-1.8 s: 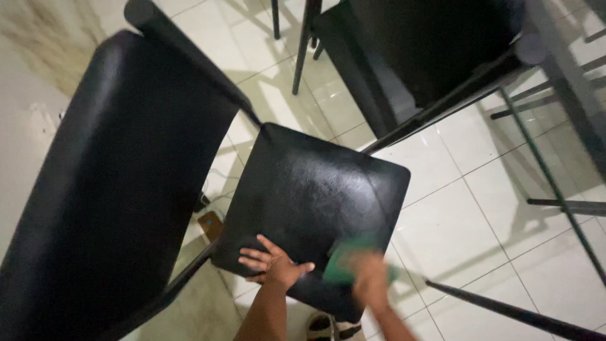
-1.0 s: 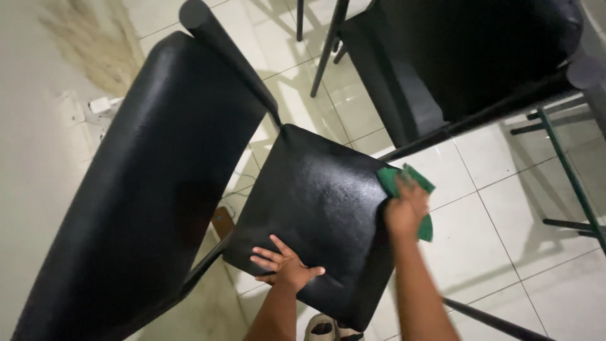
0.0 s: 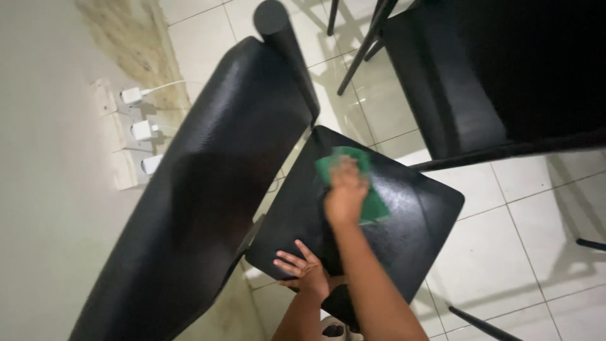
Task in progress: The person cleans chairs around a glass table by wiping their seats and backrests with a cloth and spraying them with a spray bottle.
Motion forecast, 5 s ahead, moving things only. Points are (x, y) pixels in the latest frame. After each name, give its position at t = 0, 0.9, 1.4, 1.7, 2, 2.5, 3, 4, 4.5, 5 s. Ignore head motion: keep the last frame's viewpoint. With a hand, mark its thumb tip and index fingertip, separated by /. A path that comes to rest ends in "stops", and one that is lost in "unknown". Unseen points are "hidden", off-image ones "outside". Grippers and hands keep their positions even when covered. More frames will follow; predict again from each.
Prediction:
green cloth: (352, 183) (448, 218) (420, 262) (446, 221) (408, 293) (413, 239) (409, 303) (420, 314) (442, 257) (409, 204)
left hand: (350, 277)/(293, 242) (346, 279)/(289, 239) (345, 276)/(289, 238) (346, 277)/(289, 239) (347, 277)/(290, 239) (348, 280)/(291, 240) (323, 288)/(309, 251) outside/(297, 325) (360, 336)/(309, 303) (369, 309)/(303, 283)
right hand: (337, 191)/(334, 165) (439, 234)/(433, 205) (429, 275)/(419, 255) (445, 246)/(448, 210) (410, 315)/(406, 281) (401, 247)/(400, 222) (416, 311)/(410, 275) (429, 311)/(425, 276) (442, 253)/(432, 226) (392, 222)/(379, 194)

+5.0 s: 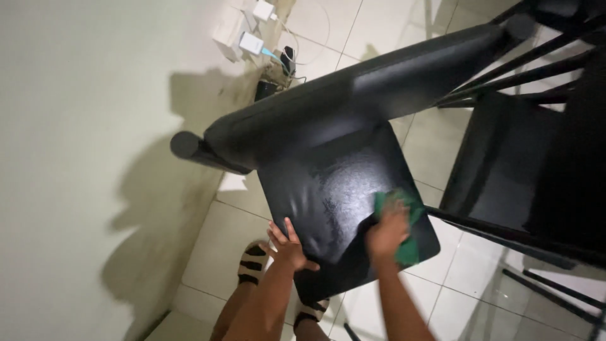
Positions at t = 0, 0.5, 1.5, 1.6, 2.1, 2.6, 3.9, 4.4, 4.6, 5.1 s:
green cloth: (400, 224) (411, 199) (407, 163) (398, 172) (404, 168) (404, 160) (391, 181) (337, 216) (405, 188) (338, 183)
left hand: (318, 269)/(283, 219) (319, 270)/(283, 222) (318, 269)/(284, 220) (318, 269)/(283, 221) (318, 270)/(283, 222) (319, 268)/(284, 221) (319, 269)/(285, 220) (319, 268)/(284, 218) (310, 254)/(284, 216) (310, 231)/(293, 206)
right hand: (377, 226)/(385, 201) (395, 195)/(399, 174) (395, 169)/(395, 156) (375, 175)/(381, 156) (381, 167)/(387, 149) (374, 153)/(375, 138) (368, 186)/(366, 166) (332, 219)/(320, 202) (390, 187)/(394, 164) (324, 191)/(309, 175)

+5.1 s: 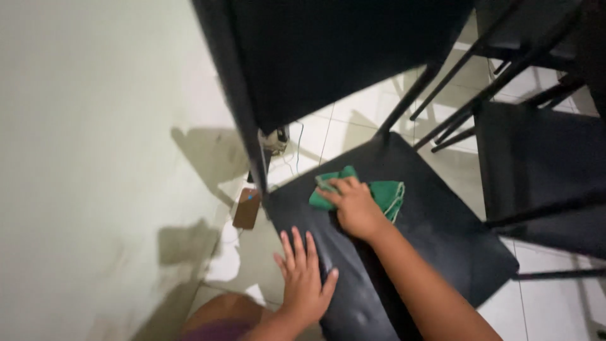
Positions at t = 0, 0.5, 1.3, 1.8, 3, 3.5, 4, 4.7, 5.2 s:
green cloth: (360, 194) (371, 257) (333, 241) (303, 195) (316, 256) (322, 230) (355, 231) (366, 214) (356, 332)
left hand: (334, 271)/(307, 237) (314, 251)/(281, 218) (307, 253)/(283, 218) (313, 255)/(276, 224) (291, 268)/(289, 237) (279, 209)/(286, 190) (295, 225)/(296, 198) stops
right hand: (344, 209)/(322, 191) (344, 270)/(336, 238) (315, 260)/(304, 231) (275, 198)/(277, 187) (299, 274)/(281, 254) (289, 254)/(281, 236) (345, 243)/(329, 226) (346, 225)/(337, 205) (339, 333)/(326, 316)

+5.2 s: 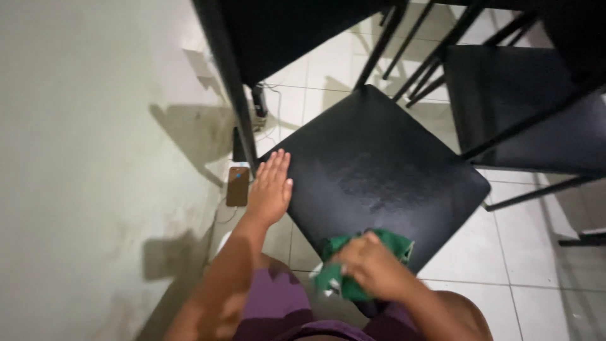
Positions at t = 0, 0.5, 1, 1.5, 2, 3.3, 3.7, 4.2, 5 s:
green cloth: (362, 260) (361, 256) (406, 235) (465, 197) (458, 205) (398, 273) (467, 193) (394, 275) (402, 272)
left hand: (290, 180)/(287, 154) (301, 181)/(286, 153) (380, 195)/(385, 168) (391, 187)/(396, 162) (396, 194)/(402, 166) stops
right hand: (347, 265)/(333, 252) (353, 266)/(331, 249) (390, 244)/(391, 222) (448, 199)/(456, 179) (444, 210)/(456, 191) (399, 266)/(435, 254) (468, 187)/(494, 184) (387, 272)/(429, 253) (404, 265)/(438, 253)

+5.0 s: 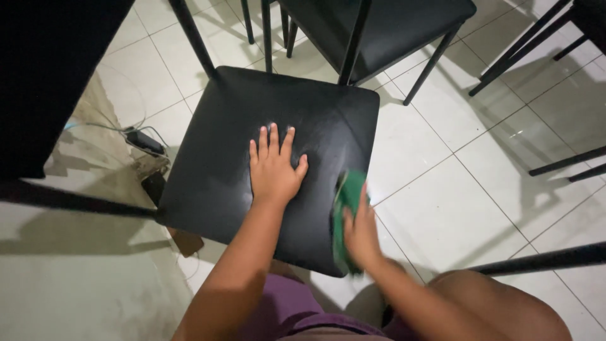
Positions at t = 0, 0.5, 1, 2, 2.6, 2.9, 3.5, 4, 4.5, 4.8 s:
green cloth: (349, 218) (332, 251) (275, 234) (332, 254) (304, 240) (326, 235) (323, 236) (294, 195) (366, 121) (346, 242)
left hand: (304, 157)/(290, 128) (251, 178)/(247, 149) (215, 195)/(210, 168) (215, 195)/(211, 168) (212, 193)/(210, 169) (212, 194)/(209, 168) (214, 195)/(204, 167) (217, 195)/(205, 167) (216, 195)/(205, 167) (228, 192)/(211, 163)
right hand: (347, 211)/(367, 182) (339, 279)/(304, 259) (279, 260)/(245, 253) (336, 283)/(295, 265) (301, 271)/(260, 252) (315, 269)/(280, 237) (314, 261)/(283, 230) (290, 215)/(272, 195) (361, 136)/(353, 110) (351, 256)/(324, 223)

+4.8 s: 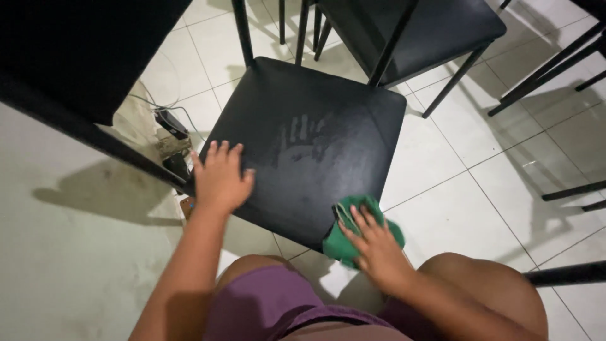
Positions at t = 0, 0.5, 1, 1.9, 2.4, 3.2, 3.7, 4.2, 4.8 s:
green cloth: (361, 232) (391, 113) (369, 213) (325, 92) (292, 114) (321, 78) (311, 128) (369, 209) (434, 221)
black padded chair: (242, 132) (242, 132) (242, 132) (242, 132) (242, 132) (242, 132) (242, 132) (242, 132) (263, 139)
left hand: (254, 171)/(242, 142) (312, 183)/(301, 150) (314, 184)/(301, 151) (313, 185)/(292, 149) (312, 188)/(291, 155) (311, 194)/(299, 165) (310, 194)/(297, 173) outside (102, 92)/(107, 88)
right hand: (364, 246)/(342, 212) (388, 99)/(400, 82) (369, 202)/(387, 176) (301, 105)/(292, 78) (300, 137)/(271, 132) (308, 93)/(300, 71) (302, 149)/(281, 132) (382, 207)/(363, 200) (448, 228)/(426, 210)

